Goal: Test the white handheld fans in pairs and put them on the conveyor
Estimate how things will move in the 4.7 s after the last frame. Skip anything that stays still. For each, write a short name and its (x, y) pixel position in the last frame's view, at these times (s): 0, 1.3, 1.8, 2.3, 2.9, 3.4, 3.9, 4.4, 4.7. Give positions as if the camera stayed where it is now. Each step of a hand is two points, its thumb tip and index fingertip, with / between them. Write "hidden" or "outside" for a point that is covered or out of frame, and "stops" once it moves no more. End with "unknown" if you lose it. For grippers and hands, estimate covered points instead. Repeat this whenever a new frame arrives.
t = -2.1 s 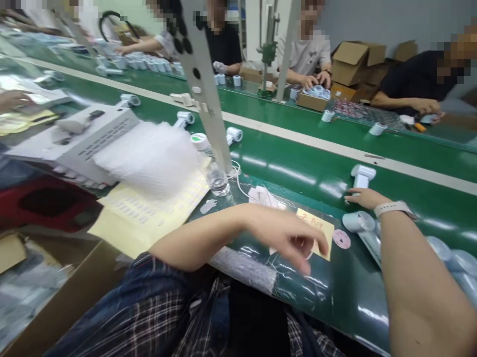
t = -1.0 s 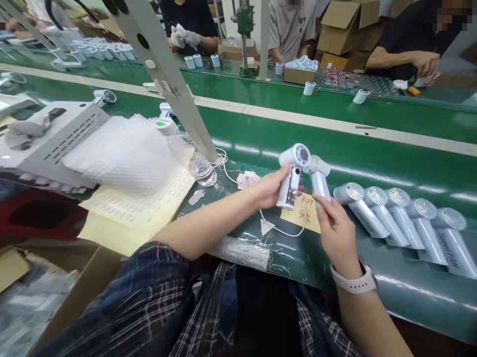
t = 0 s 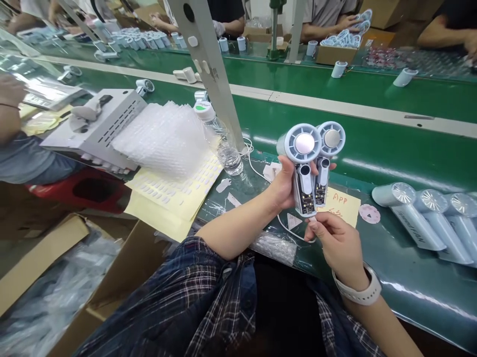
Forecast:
white handheld fan: (326, 157) (338, 164) (404, 205) (390, 201) (384, 204) (376, 209) (382, 209) (375, 209) (388, 215)
white handheld fan: (302, 165) (312, 174) (343, 188) (343, 187) (338, 181) (336, 181) (336, 180) (337, 188) (353, 191)
white charging cable: (287, 230) (313, 232) (311, 229) stops
left hand: (287, 147)/(313, 176) (316, 176)/(324, 180) (346, 203)/(346, 190) (351, 214)/(339, 196) (345, 212)/(335, 189) (341, 203)/(330, 183) (342, 201)/(330, 184) (342, 197)/(323, 185) (341, 199)/(331, 187)
right hand: (305, 216)/(306, 227) (347, 209)/(338, 197) (381, 218)/(377, 204) (371, 217)/(361, 204) (364, 220)/(358, 208) (361, 219)/(355, 208) (367, 220)/(362, 210) (393, 210)/(356, 202) (394, 222)/(368, 211)

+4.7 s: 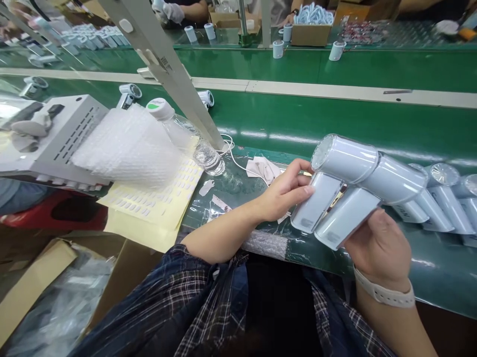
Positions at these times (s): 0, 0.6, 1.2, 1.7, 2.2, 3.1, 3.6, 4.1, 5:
white handheld fan: (369, 198) (371, 205) (382, 199) (372, 202) (376, 232) hidden hidden (376, 219) (316, 218)
white handheld fan: (332, 178) (322, 186) (336, 185) (335, 185) (322, 215) hidden hidden hidden hidden
left hand: (319, 190)/(312, 177) (327, 196)/(331, 187) (328, 206)/(315, 183) (328, 206)/(312, 183) (326, 227)/(335, 206) unknown
right hand: (375, 204)/(351, 196) (388, 204)/(354, 207) (398, 204)/(388, 183) (374, 199)/(367, 189) (335, 237)/(361, 205) unknown

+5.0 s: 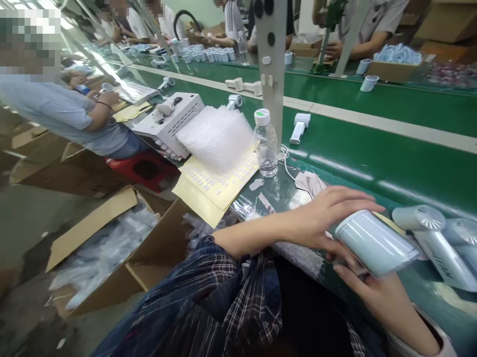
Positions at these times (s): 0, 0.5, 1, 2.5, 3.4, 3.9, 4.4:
white handheld fan: (373, 245) (369, 224) (379, 218) hidden hidden hidden hidden
white handheld fan: (432, 241) (432, 241) (432, 241) (432, 241) (438, 234) (402, 243) (374, 230)
bubble wrap bag: hidden (216, 141) (287, 154) hidden hidden hidden hidden
bubble wrap bag: hidden hidden hidden hidden hidden (342, 185) (317, 181)
left hand: (348, 256)/(362, 204) (211, 145)/(205, 148) (320, 169)/(315, 163) (394, 218)/(430, 206) unknown
right hand: (340, 260)/(341, 248) (352, 236)/(365, 232) (371, 234)/(370, 225) unknown

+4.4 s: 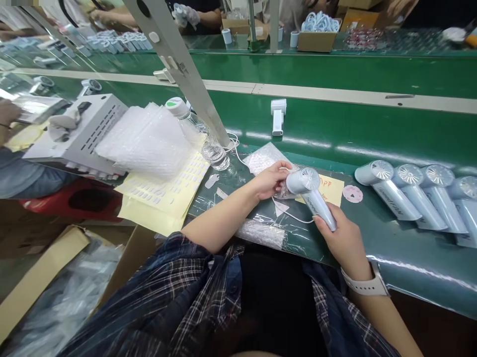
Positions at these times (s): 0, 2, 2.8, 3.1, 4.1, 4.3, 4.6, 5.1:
white handheld fan: (388, 189) (359, 192) (311, 198) (306, 201) hidden hidden hidden hidden
white handheld fan: (418, 194) (418, 194) (418, 194) (418, 194) (418, 194) (418, 194) (396, 193) (332, 210)
bubble wrap bag: hidden (124, 145) (266, 170) (258, 170) hidden hidden hidden hidden
bubble wrap bag: hidden hidden hidden hidden hidden (136, 138) (106, 121) (281, 163)
left hand: (294, 175)/(290, 170) (227, 151)/(215, 141) (296, 187)/(300, 186) (289, 176)/(299, 166) unknown
right hand: (314, 215)/(317, 207) (352, 209)/(361, 211) (320, 217)/(323, 211) (311, 216)/(317, 208) unknown

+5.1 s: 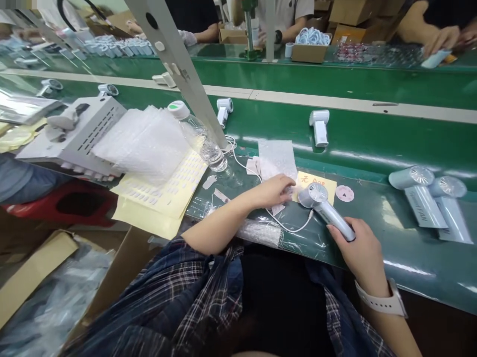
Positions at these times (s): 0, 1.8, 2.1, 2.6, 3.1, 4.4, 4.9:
white handheld fan: (325, 208) hidden hidden outside stops
white handheld fan: (420, 194) (420, 194) (420, 194) (420, 192) (348, 206) (329, 204) (301, 198)
bubble wrap bag: (277, 164) hidden hidden outside stops
bubble wrap bag: hidden hidden hidden hidden hidden (279, 170) (262, 158)
left hand: (291, 200)/(295, 191) (337, 221)/(366, 209) (267, 178)/(272, 175) unknown

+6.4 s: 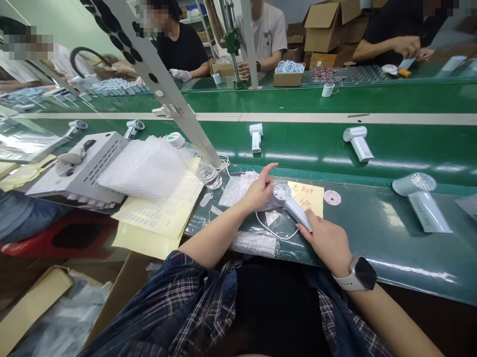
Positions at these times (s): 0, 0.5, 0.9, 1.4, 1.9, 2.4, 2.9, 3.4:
white handheld fan: (291, 204) (304, 200) (332, 242) outside hidden hidden hidden hidden
white handheld fan: (422, 199) (422, 199) (422, 199) (422, 199) (392, 213) (342, 216) (319, 214) (297, 211)
bubble wrap bag: (244, 191) (277, 169) (339, 241) outside hidden hidden hidden hidden
bubble wrap bag: hidden hidden hidden hidden (120, 158) (295, 180) (282, 178) (260, 181)
left hand: (275, 189)/(280, 169) (292, 203)/(322, 196) (311, 191)/(359, 155) unknown
right hand: (300, 225)/(305, 218) (314, 205)/(307, 224) (400, 232)/(378, 235) outside (375, 229)/(393, 226) (338, 232)/(346, 227) (327, 238)/(324, 224) (309, 228)/(309, 214)

